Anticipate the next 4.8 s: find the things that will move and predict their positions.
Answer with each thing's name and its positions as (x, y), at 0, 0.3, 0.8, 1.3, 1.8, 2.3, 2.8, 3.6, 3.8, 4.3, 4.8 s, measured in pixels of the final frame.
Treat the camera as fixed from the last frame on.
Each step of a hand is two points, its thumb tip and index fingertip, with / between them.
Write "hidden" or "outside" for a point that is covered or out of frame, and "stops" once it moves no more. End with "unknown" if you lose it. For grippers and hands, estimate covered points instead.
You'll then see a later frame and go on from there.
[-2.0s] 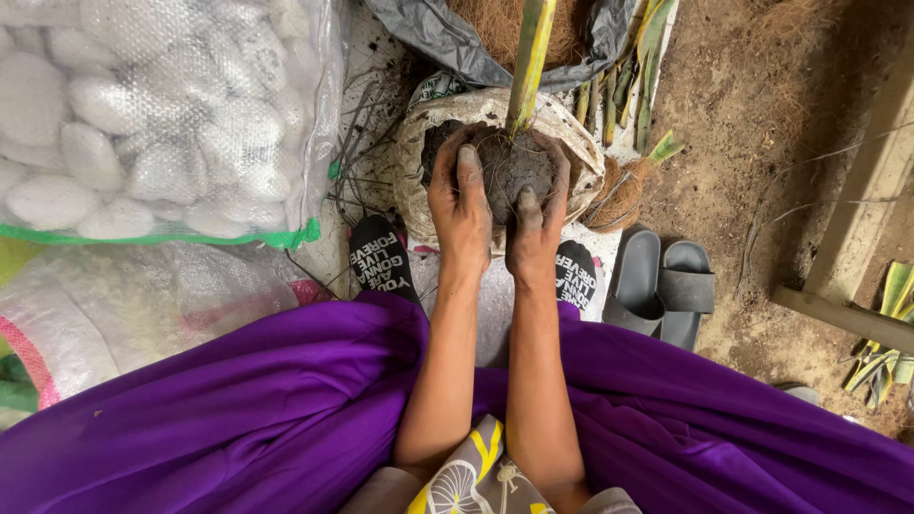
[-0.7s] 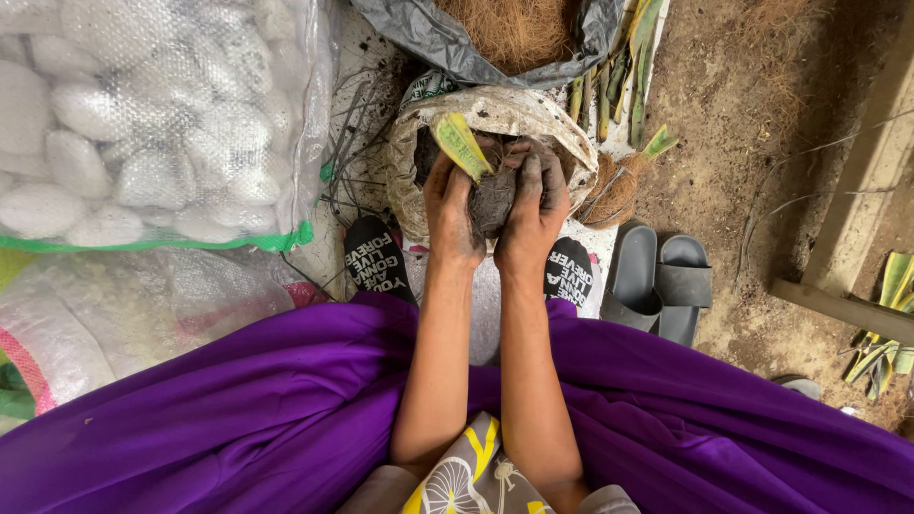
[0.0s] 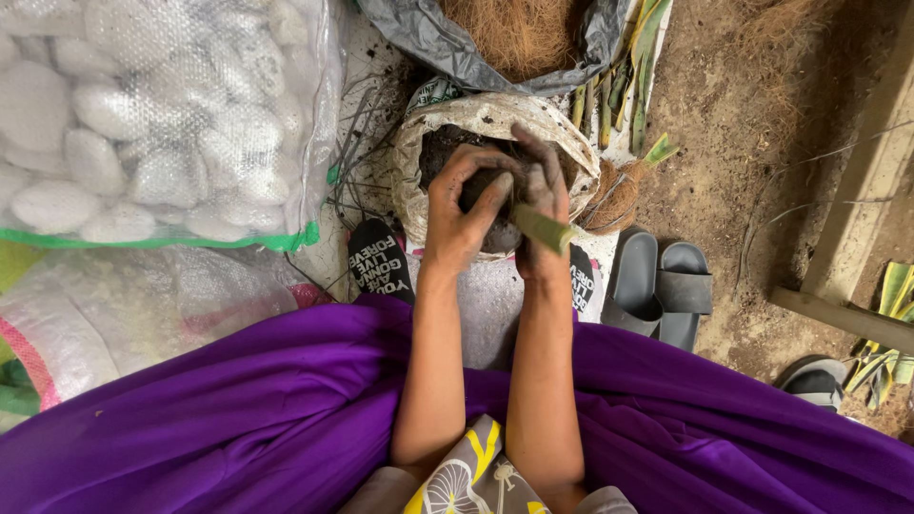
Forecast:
soil ball with snake plant cutting: (497, 204) (508, 210) (518, 198) (500, 192) (498, 203) (508, 207) (510, 193) (508, 202) (509, 209) (510, 200) (502, 198)
left hand: (511, 181)/(511, 170) (517, 181)/(476, 120) (496, 159)/(479, 132) (511, 176)/(501, 147) (504, 179)/(507, 165) (520, 177)/(509, 148) (465, 167)/(475, 128) (511, 187)/(514, 160) (487, 179)/(517, 161) (504, 173)/(511, 151) (505, 184)/(506, 159)
right hand: (535, 173)/(519, 134) (546, 188)/(502, 162) (568, 176)/(529, 162) (537, 175)/(528, 155) (528, 178)/(505, 152) (548, 180)/(517, 144) (573, 186)/(537, 154) (600, 184)/(543, 129) (543, 206)/(512, 153) (551, 199)/(528, 158) (529, 177)/(523, 148)

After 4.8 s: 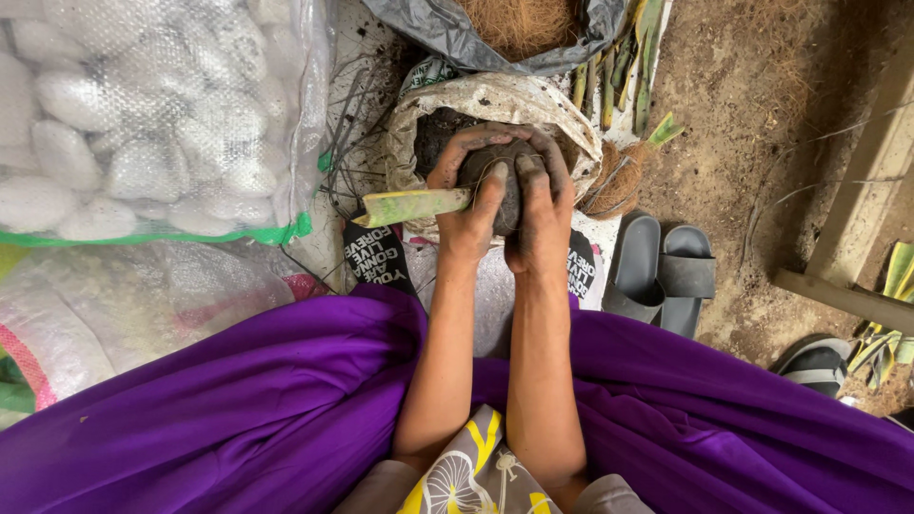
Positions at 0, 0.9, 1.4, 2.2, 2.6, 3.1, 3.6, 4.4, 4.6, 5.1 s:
soil ball with snake plant cutting: (501, 183) (501, 198) (512, 184) (492, 185) (525, 204) (515, 181) (502, 189) (509, 195) (516, 184) (510, 193)
left hand: (504, 169)/(505, 142) (507, 188)/(507, 152) (508, 156)/(514, 134) (502, 172)/(507, 142) (542, 185)/(547, 163) (493, 143)/(496, 125) (511, 163)/(511, 141) (525, 164)/(497, 112) (517, 152)/(512, 118) (523, 172)/(528, 150)
right hand: (529, 161)/(522, 130) (552, 161)/(522, 144) (564, 155)/(541, 148) (526, 159)/(523, 123) (595, 176)/(545, 112) (543, 176)/(522, 152) (539, 154)/(518, 116) (546, 166)/(518, 146) (571, 164)/(537, 141) (580, 162)/(545, 121)

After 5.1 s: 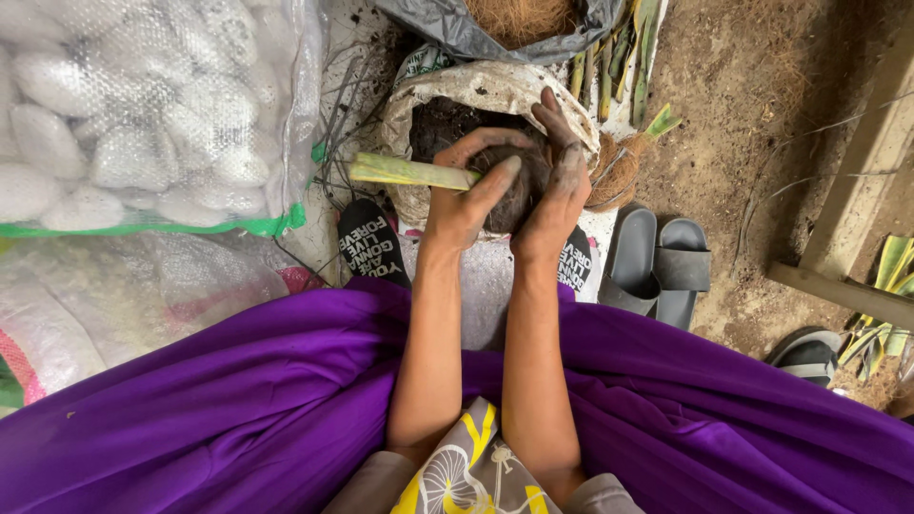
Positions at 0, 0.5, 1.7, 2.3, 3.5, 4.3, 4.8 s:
soil ball with snake plant cutting: (506, 186) (517, 199) (516, 190) (517, 178) (552, 166) (514, 185) (515, 181)
left hand: (518, 164)/(524, 141) (537, 172)/(550, 145) (525, 193)/(525, 164) (523, 170)/(514, 113) (569, 170)/(524, 97) (498, 154)/(507, 138) (515, 154)/(505, 147)
right hand: (577, 154)/(541, 112) (568, 149)/(535, 136) (587, 153)/(539, 126) (589, 154)/(540, 132) (616, 188)/(582, 138) (574, 187)/(537, 144) (572, 178)/(536, 142)

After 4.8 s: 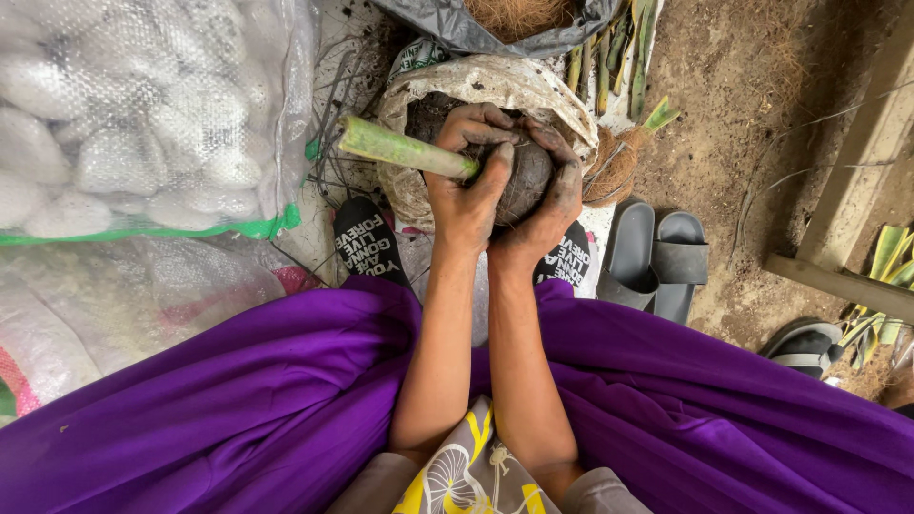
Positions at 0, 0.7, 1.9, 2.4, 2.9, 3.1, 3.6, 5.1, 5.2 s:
soil ball with snake plant cutting: (513, 177) (516, 171) (494, 166) (506, 168) (489, 157) (488, 157) (479, 162) (519, 171) (517, 172)
left hand: (512, 149)/(502, 142) (520, 147)/(515, 116) (432, 128)/(471, 115) (485, 152)/(493, 120) (481, 147)/(468, 108) (484, 149)/(469, 110) (474, 154)/(463, 117) (477, 140)/(502, 118) (480, 131)/(495, 114)
right hand: (570, 173)/(533, 136) (573, 176)/(546, 137) (569, 182)/(518, 153) (544, 157)/(539, 102) (499, 157)/(516, 114) (502, 155)/(522, 112) (520, 144)/(504, 104) (613, 180)/(544, 130) (619, 164)/(538, 118)

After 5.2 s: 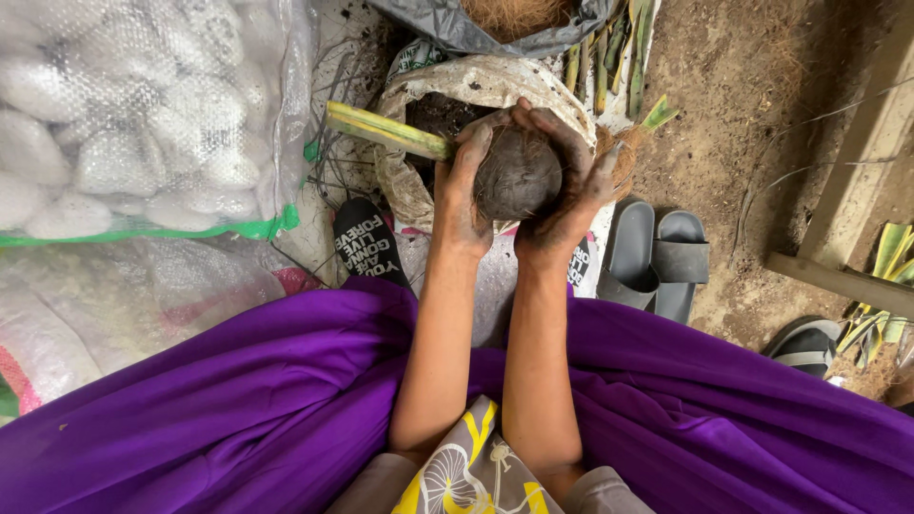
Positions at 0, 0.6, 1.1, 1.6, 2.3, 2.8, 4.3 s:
soil ball with snake plant cutting: (516, 171) (497, 170) (497, 177) (515, 165) (482, 162) (495, 178) (511, 182)
left hand: (479, 132)/(493, 115) (497, 150)/(501, 129) (506, 153)/(507, 129) (535, 178)/(519, 123) (474, 145)/(465, 118) (494, 151)/(501, 139) (515, 160)/(520, 140)
right hand: (617, 163)/(536, 118) (531, 154)/(514, 114) (536, 128)/(516, 115) (633, 157)/(564, 109) (488, 170)/(506, 109) (530, 140)/(517, 106) (596, 143)/(549, 108)

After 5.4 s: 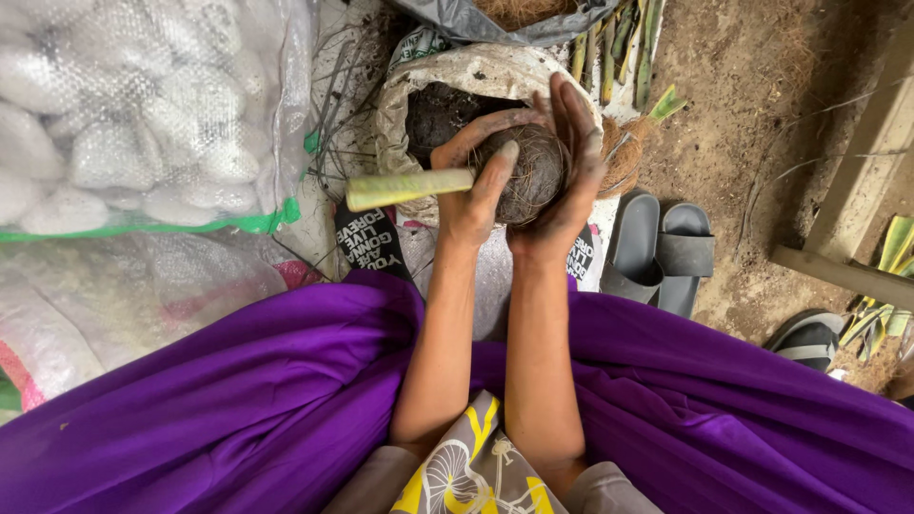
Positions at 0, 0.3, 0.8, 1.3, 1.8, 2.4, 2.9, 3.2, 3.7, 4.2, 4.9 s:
soil ball with snake plant cutting: (518, 173) (513, 177) (531, 172) (532, 168) (524, 177) (538, 157) (521, 164) (511, 168) (508, 180) (540, 189) (512, 171)
left hand: (515, 145)/(526, 112) (520, 148)/(504, 90) (536, 159)/(544, 121) (529, 155)/(536, 117) (517, 147)/(525, 93) (538, 150)/(532, 97) (509, 143)/(518, 101) (464, 123)/(502, 97) (509, 149)/(521, 130) (558, 168)/(566, 147) (494, 137)/(516, 100)
right hand: (601, 152)/(566, 90) (581, 134)/(513, 121) (601, 161)/(557, 123) (605, 162)/(568, 96) (578, 147)/(533, 123) (604, 152)/(570, 117) (586, 148)/(549, 128) (574, 172)/(519, 147) (601, 138)/(528, 98) (626, 156)/(556, 94) (576, 170)/(544, 100)

